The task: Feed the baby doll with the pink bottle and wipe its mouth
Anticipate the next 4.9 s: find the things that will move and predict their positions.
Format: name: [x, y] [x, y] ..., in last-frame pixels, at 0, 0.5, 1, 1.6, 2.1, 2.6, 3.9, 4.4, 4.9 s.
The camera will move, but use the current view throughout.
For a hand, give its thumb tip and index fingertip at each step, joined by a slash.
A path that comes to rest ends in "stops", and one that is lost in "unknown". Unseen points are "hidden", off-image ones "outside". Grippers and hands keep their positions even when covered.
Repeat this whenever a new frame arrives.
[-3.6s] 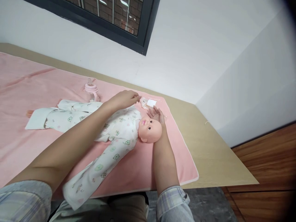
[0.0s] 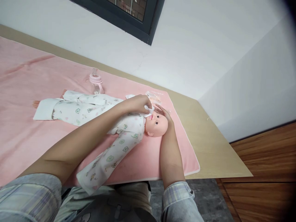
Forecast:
small white wipe: [148, 112] [150, 110] [151, 114] [149, 112] [147, 116] [147, 113] [152, 112] [152, 114] [153, 104]
left hand: [147, 112]/[150, 112] [149, 110]/[152, 110] [150, 114]/[153, 114] [148, 113]/[150, 111] [147, 117]/[147, 117] [146, 114]/[147, 114] [149, 110]/[154, 112] [150, 113]/[155, 114] [150, 108]/[152, 107]
right hand: [160, 106]/[157, 104] [160, 106]/[157, 104] [160, 106]/[157, 104] [161, 106]/[157, 104] [160, 106]/[157, 104] [160, 106]/[157, 104] [160, 104]/[156, 105] [159, 104]/[155, 104] [165, 102]/[161, 99]

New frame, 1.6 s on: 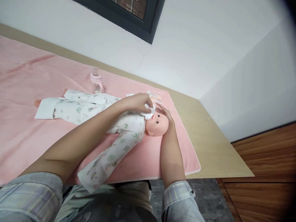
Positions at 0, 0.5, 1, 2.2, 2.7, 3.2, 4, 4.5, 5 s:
small white wipe: [149, 112] [148, 116] [148, 113] [152, 111] [153, 113] [153, 104] [154, 96] [155, 92] [156, 97]
left hand: [149, 112]/[151, 111] [148, 116]/[148, 117] [146, 113]/[148, 113] [150, 109]/[155, 111] [151, 112]/[156, 114] [151, 107]/[153, 106] [140, 84]/[137, 82] [109, 63]/[105, 67] [99, 68]/[79, 72]

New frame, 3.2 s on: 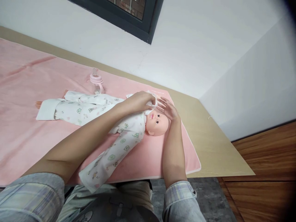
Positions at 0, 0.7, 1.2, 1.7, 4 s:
small white wipe: [153, 104] [154, 96] [155, 92] [156, 97] [156, 97]
pink baby bottle: [97, 83] [97, 83] [97, 83] [97, 83] [146, 91]
clear bottle cap: [96, 72] [96, 72] [96, 72] [96, 72] [169, 83]
left hand: [151, 107]/[153, 106] [140, 84]/[136, 83] [109, 64]/[105, 68] [99, 68]/[79, 73] [146, 99]/[152, 84]

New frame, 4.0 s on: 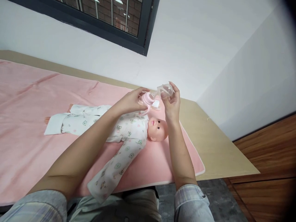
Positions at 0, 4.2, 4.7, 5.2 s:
pink baby bottle: [146, 100] [176, 108] [177, 109] [179, 103]
clear bottle cap: [166, 90] [167, 114] stops
right hand: [162, 93]/[168, 80] [172, 109]/[180, 103] [173, 110]/[181, 104] [174, 103]/[186, 98]

